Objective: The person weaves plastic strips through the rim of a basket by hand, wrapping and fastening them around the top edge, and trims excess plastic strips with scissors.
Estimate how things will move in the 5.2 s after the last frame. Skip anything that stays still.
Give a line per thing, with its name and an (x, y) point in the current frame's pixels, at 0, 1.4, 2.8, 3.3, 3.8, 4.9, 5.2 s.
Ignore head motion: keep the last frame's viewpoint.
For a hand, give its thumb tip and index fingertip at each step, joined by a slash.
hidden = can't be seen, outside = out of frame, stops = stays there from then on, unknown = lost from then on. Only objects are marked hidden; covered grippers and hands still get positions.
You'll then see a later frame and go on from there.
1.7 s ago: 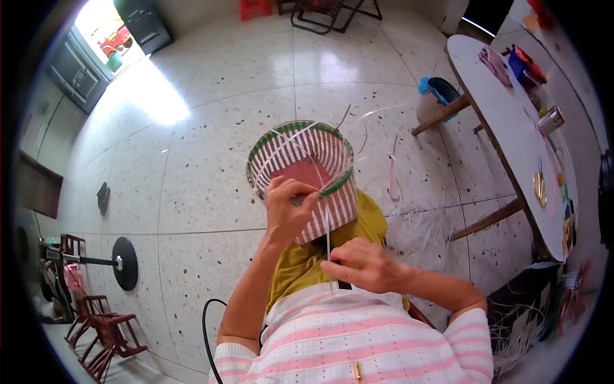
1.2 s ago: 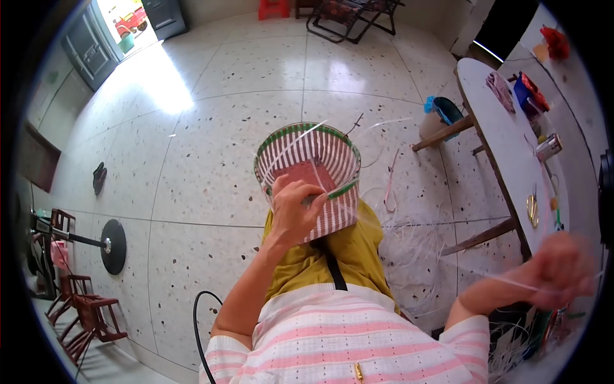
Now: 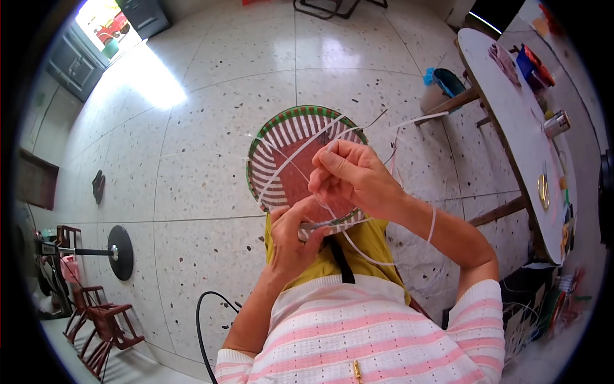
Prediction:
red and white woven basket with green rim: (307, 169) (314, 173) (313, 170) (320, 166) stops
long white plastic strip: (376, 261) (408, 255) (383, 164) (366, 200) (332, 166) (340, 173) (385, 254)
left hand: (324, 229)/(317, 205) (331, 248)/(327, 243) (322, 218)/(321, 207) (329, 194)/(332, 188) (328, 191)/(330, 189) (329, 194)/(324, 189) (329, 194)/(323, 189)
right hand: (327, 152)/(318, 164) (331, 225)/(332, 223) (333, 200)/(327, 189) (338, 234)/(336, 219) (345, 194)/(343, 186) (346, 201)/(345, 203) (434, 257)/(420, 271)

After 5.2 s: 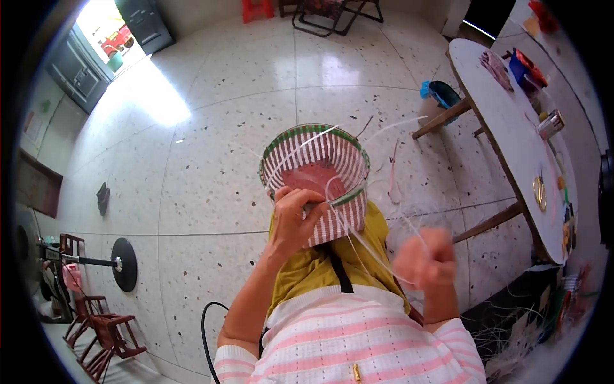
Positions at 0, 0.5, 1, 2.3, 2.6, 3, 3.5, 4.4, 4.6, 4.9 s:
long white plastic strip: (374, 257) (361, 257) (432, 141) (377, 249) (433, 285) (435, 289) (445, 285) (372, 219) (374, 239) (392, 261)
left hand: (325, 206)/(320, 202) (325, 207)/(320, 205) (325, 208)/(319, 206) (325, 215)/(319, 215) (327, 211)/(320, 210) (327, 213)/(321, 212) (329, 209)/(323, 208) stops
right hand: (420, 258)/(408, 273) (351, 219)/(347, 215) (410, 214)/(406, 203) (387, 183)/(381, 187) (354, 165)/(366, 150) (365, 163)/(370, 150) (372, 145)/(367, 142) (372, 141)/(375, 140) (370, 212)/(367, 204) (355, 233)/(348, 225)

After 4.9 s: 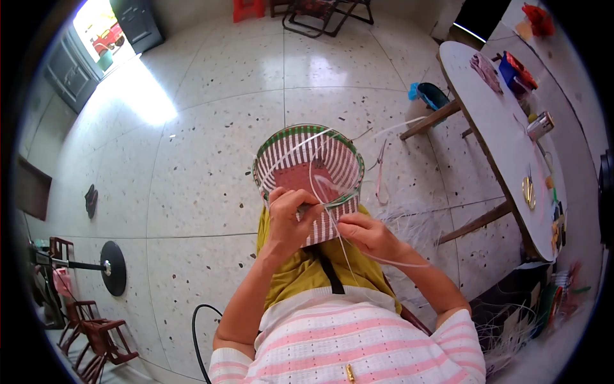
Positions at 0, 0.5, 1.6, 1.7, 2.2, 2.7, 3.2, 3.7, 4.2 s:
long white plastic strip: (384, 261) (387, 283) (416, 261) (416, 259) (419, 256) (420, 245) (417, 236) (419, 239) (419, 232)
right hand: (345, 234)/(339, 227) (434, 295)/(427, 294) (334, 191)/(332, 188) (336, 192)/(334, 188) (324, 181)/(325, 176) (342, 186)/(340, 179) (320, 186)/(317, 184) (335, 180)/(333, 174) (329, 178)/(329, 171)

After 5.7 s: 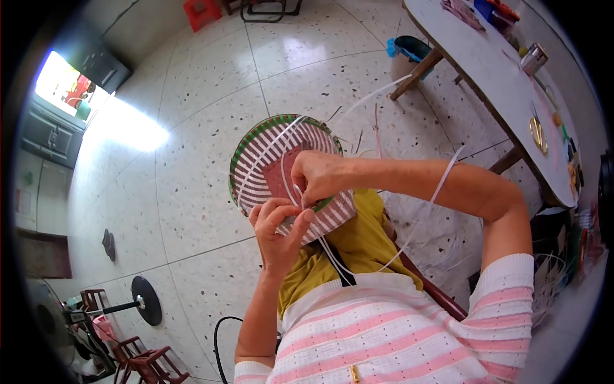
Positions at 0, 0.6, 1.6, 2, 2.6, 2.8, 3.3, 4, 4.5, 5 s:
long white plastic strip: (413, 235) (411, 242) (370, 236) (376, 267) (368, 239) (367, 252) (373, 245) (372, 273) (375, 281) (370, 284)
left hand: (308, 214)/(300, 216) (281, 190)/(282, 189) (281, 189)/(285, 186) (284, 190)/(291, 185) (286, 193)/(295, 184) (287, 195)/(295, 188) (302, 195)/(306, 195) (300, 194)/(305, 196) (290, 195)/(297, 194) (291, 196)/(297, 192)
right hand: (307, 205)/(307, 194) (306, 199)/(302, 194) (308, 216)/(307, 226) (319, 227)/(316, 231) (317, 214)/(311, 222) (319, 225)/(310, 226) (320, 227)/(309, 225) (317, 215)/(319, 218) (318, 212)/(319, 213) (321, 211)/(325, 210)

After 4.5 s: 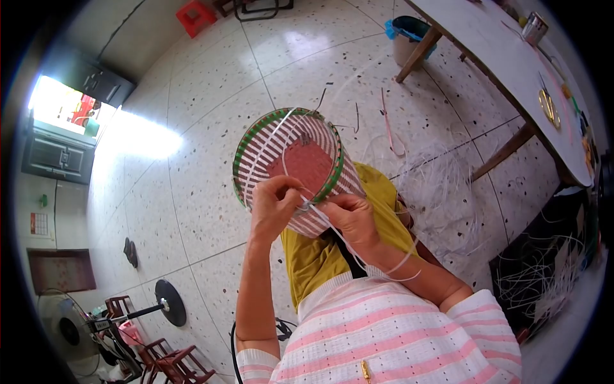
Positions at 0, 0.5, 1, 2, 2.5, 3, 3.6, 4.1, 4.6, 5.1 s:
red and white woven basket with green rim: (294, 169) (292, 169) (292, 169) (286, 174) (278, 179) (275, 182) (278, 180) (283, 184) stops
long white plastic strip: (384, 273) (378, 276) (368, 262) (349, 233) (294, 175) (284, 174) (289, 180) (273, 180) (286, 180) (299, 184)
left hand: (293, 190)/(300, 188) (293, 191)/(300, 186) (290, 180)/(293, 178) (282, 177)/(281, 181) (266, 189)/(279, 192) (286, 195)/(283, 196) (291, 202)/(286, 219) (283, 200)/(279, 217) stops
right hand: (321, 205)/(322, 206) (324, 204)/(328, 203) (324, 215)/(321, 215) (324, 172)/(322, 165) (281, 119)/(274, 113) (306, 202)/(312, 197) (268, 160)/(276, 162) (291, 199)/(298, 196) (299, 206)/(316, 199) (279, 159)/(308, 163)

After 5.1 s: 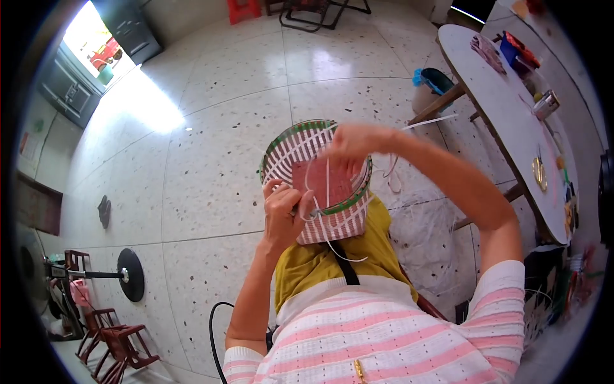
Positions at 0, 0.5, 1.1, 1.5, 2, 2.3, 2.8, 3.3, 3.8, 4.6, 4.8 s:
long white plastic strip: (328, 182) (331, 162) (324, 172) (335, 157) (344, 150) (344, 150) (311, 169) (311, 177) (316, 181) (318, 210) (315, 211)
left hand: (310, 192)/(300, 207) (309, 196)/(299, 210) (307, 189)/(297, 204) (309, 190)/(299, 207) (312, 187)/(302, 204) (312, 187)/(303, 203) (315, 187)/(308, 199) (312, 189)/(309, 193) (277, 163)/(279, 169) (295, 170)/(294, 183) (308, 179)/(301, 193)
right hand: (319, 156)/(340, 168) (345, 69)/(349, 77) (321, 147)/(325, 148) (355, 142)/(370, 141) (372, 141)/(379, 134) (375, 142)/(373, 137) (336, 151)/(319, 119) (331, 166)/(331, 169) (321, 166)/(320, 172) (321, 185)/(335, 185) (314, 195)/(318, 195)

